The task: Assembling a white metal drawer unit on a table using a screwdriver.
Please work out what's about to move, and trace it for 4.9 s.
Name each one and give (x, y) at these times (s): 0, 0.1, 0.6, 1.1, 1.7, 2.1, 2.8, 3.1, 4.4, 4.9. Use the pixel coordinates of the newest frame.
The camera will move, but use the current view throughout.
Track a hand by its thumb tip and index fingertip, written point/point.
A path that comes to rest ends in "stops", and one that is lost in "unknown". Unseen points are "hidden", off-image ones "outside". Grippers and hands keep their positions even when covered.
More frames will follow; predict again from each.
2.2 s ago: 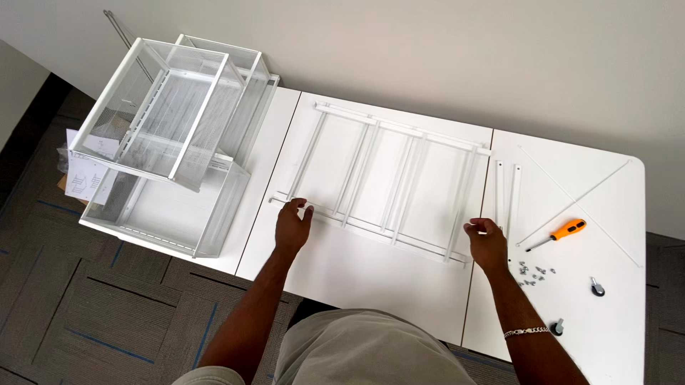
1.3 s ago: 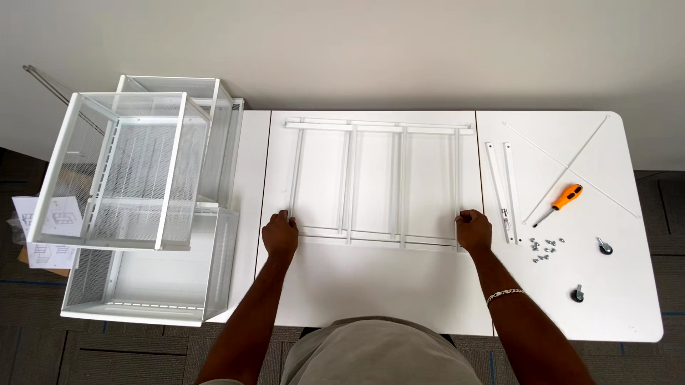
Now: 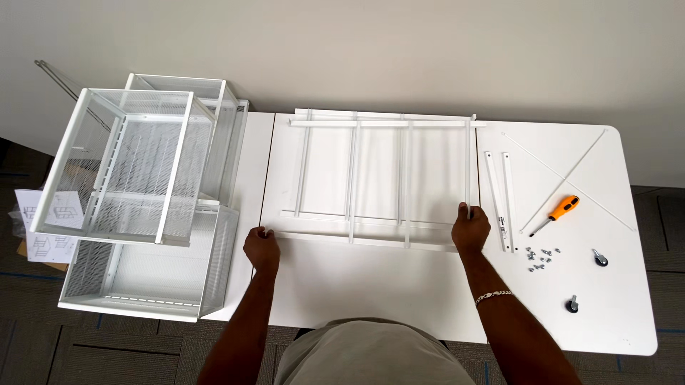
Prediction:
white metal ladder-like side frame: (380, 183) (381, 183) (378, 170) (386, 125) (363, 146) (362, 191) (272, 163) (282, 171) (320, 173) (270, 189)
left hand: (269, 233)/(262, 229) (269, 233)/(264, 232) (285, 242)/(279, 239) (349, 253)/(337, 238) (230, 209)/(227, 147) (254, 249)/(292, 242) (208, 276)/(241, 255) (232, 290)/(260, 267) (283, 270)/(298, 254) (76, 263)/(143, 208)
right hand: (465, 205)/(462, 214) (466, 209)/(464, 218) (499, 182)/(495, 196) (560, 81)/(562, 87) outside (444, 34)/(440, 0) (398, 241)/(395, 225) (381, 264)/(377, 255) (332, 98)/(347, 139) (274, 181)/(290, 160)

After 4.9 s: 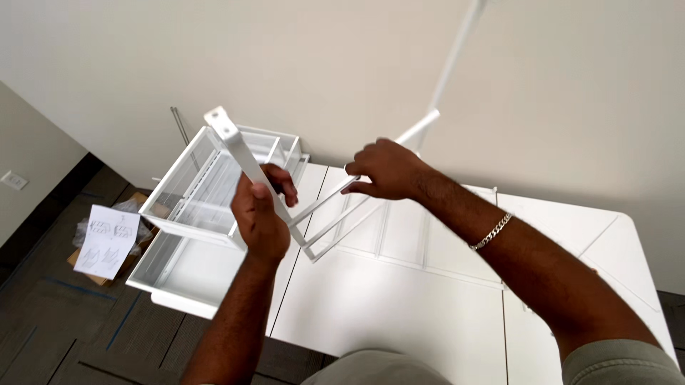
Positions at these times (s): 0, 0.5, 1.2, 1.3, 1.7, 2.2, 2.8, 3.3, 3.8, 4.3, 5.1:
white metal ladder-like side frame: (348, 187) (313, 201) (301, 203) (301, 203) (300, 202) (301, 200) (302, 201) (305, 205) (309, 207) (277, 223) (273, 231)
white crossbar with label: (514, 252) (514, 252) (514, 252) (514, 252) (514, 252) (514, 252) (516, 244) (532, 229) (464, 194) (313, 233) (304, 246)
left hand: (257, 180)/(287, 167) (236, 252)/(268, 239) (232, 259)/(259, 254) (233, 260)/(258, 252) (236, 258)/(259, 251) (234, 258)/(255, 251) (223, 260)/(248, 252) (226, 256)/(251, 251) (245, 247)/(261, 217) (249, 213)/(252, 186) (259, 216)/(261, 187)
right hand: (347, 188)/(359, 177) (320, 220)/(305, 185) (432, 296)/(433, 282) (433, 298)/(435, 284) (443, 299)/(445, 286) (502, 284)/(504, 280) (513, 276)/(525, 278) (525, 255)/(528, 258) (474, 207)/(476, 194) (412, 214)/(410, 198) (415, 227)/(410, 210)

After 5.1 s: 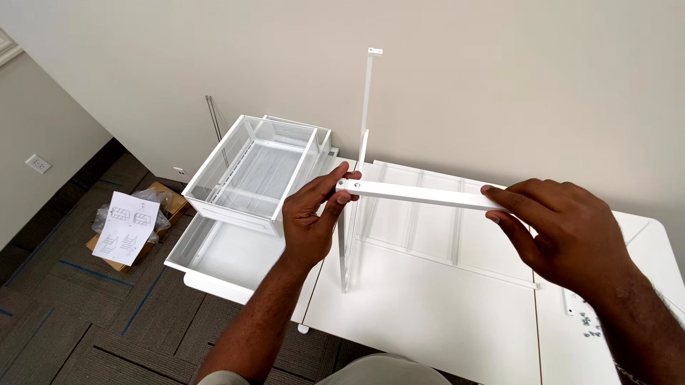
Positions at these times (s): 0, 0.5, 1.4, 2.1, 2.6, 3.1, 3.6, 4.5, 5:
white metal ladder-like side frame: (354, 209) (353, 210) (357, 208) (376, 192) (342, 192) (319, 192) (364, 213) (324, 181) (324, 177)
white crossbar with label: (466, 200) (462, 203) (465, 196) (391, 205) (334, 218) (293, 227) (434, 206) (394, 202) (395, 207)
small silver screw: hidden hidden hidden hidden hidden hidden (665, 166) (335, 177) (346, 179)
left hand: (344, 193)/(344, 166) (340, 193)/(345, 168) (341, 188)/(350, 185) (303, 185)/(303, 189) unknown
right hand: (494, 211)/(489, 194) (486, 214)/(481, 196) (484, 223)/(484, 196) outside/(674, 287) (606, 330)/(605, 326) (598, 318)/(601, 319) (667, 172)/(673, 165) (341, 176)/(334, 178) (354, 175)/(349, 181)

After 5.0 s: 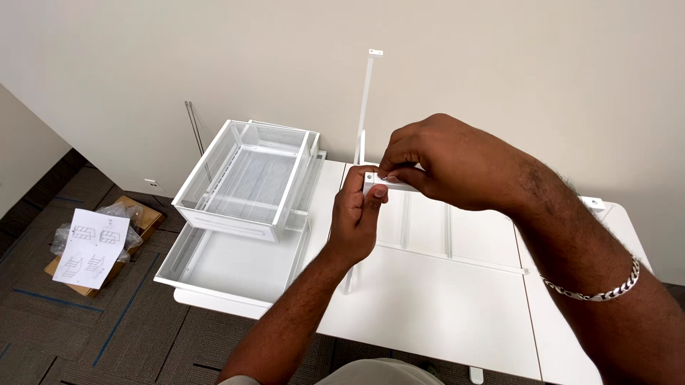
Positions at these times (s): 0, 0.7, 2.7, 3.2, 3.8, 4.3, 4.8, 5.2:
white metal ladder-like side frame: (356, 176) (353, 177) hidden hidden (378, 185) (370, 195) (345, 201) (348, 200)
white crossbar with label: (487, 195) (478, 192) hidden hidden (385, 215) (457, 188) (465, 190) (469, 194)
orange-handled screwdriver: (604, 262) (604, 262) (604, 262) (604, 266) (657, 156) (505, 75) (383, 90) (383, 94)
small silver screw: (383, 176) (371, 176) hidden hidden (299, 192) (353, 177) (355, 174) (360, 175)
right hand: (393, 172)/(386, 179) (386, 177)/(385, 181) (587, 273)/(605, 270) (576, 273)/(589, 269) (623, 172)/(645, 158) (506, 61)/outside (392, 77)/(407, 0) (393, 76)/(407, 2)

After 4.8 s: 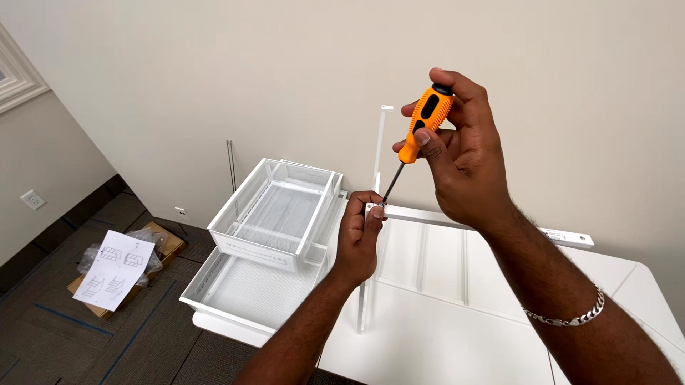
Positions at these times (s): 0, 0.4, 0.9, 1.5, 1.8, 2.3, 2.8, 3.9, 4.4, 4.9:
white crossbar with label: (479, 226) (483, 230) (486, 231) stops
orange-handled screwdriver: (417, 137) (419, 139) (409, 142) (408, 146) (415, 148) (414, 149) (415, 148) (419, 150) stops
small silver screw: (382, 206) (386, 208) (390, 208) (395, 208) stops
left hand: (376, 209)/(382, 205) (380, 210)/(387, 206) (384, 212)/(391, 208) (388, 213)/(396, 207) (387, 212)/(396, 207) (384, 211)/(393, 206) (385, 214)/(395, 208) (401, 216)/(397, 216) stops
right hand: (422, 129)/(435, 78) (422, 128)/(434, 79) (433, 107)/(414, 80) (416, 99)/(393, 93) (395, 118)/(404, 91) (411, 111)/(412, 91) (420, 116)/(410, 92) (401, 125)/(418, 102) (396, 132)/(401, 112) (400, 134)/(409, 101)

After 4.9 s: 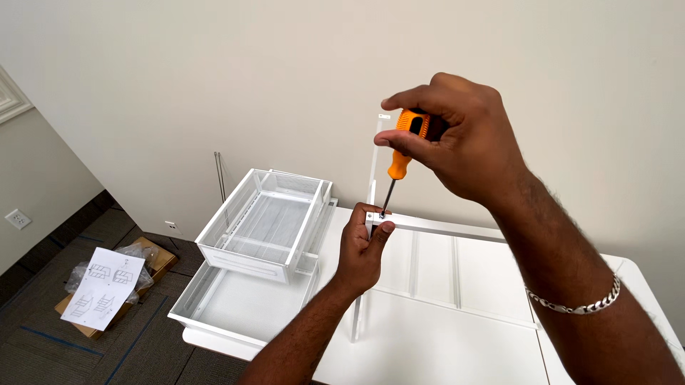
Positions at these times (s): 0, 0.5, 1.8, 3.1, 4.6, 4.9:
white crossbar with label: (476, 232) (472, 231) (474, 231) (477, 234) (488, 238) (491, 239)
orange-handled screwdriver: (401, 157) (407, 152) (404, 159) (410, 171) (425, 183) (427, 176)
small silver screw: (382, 215) (379, 215) (381, 216) (387, 219) (404, 223) (408, 224)
left hand: (390, 220)/(385, 221) (387, 221)/(382, 220) (389, 221)/(383, 221) (395, 224)/(390, 223) (409, 232)/(407, 230) (413, 232)/(410, 231)
right hand: (380, 139)/(387, 107) (389, 141)/(404, 131) (411, 162)/(416, 137) (411, 152)/(428, 159) (422, 178)/(433, 174) (436, 186)/(435, 170)

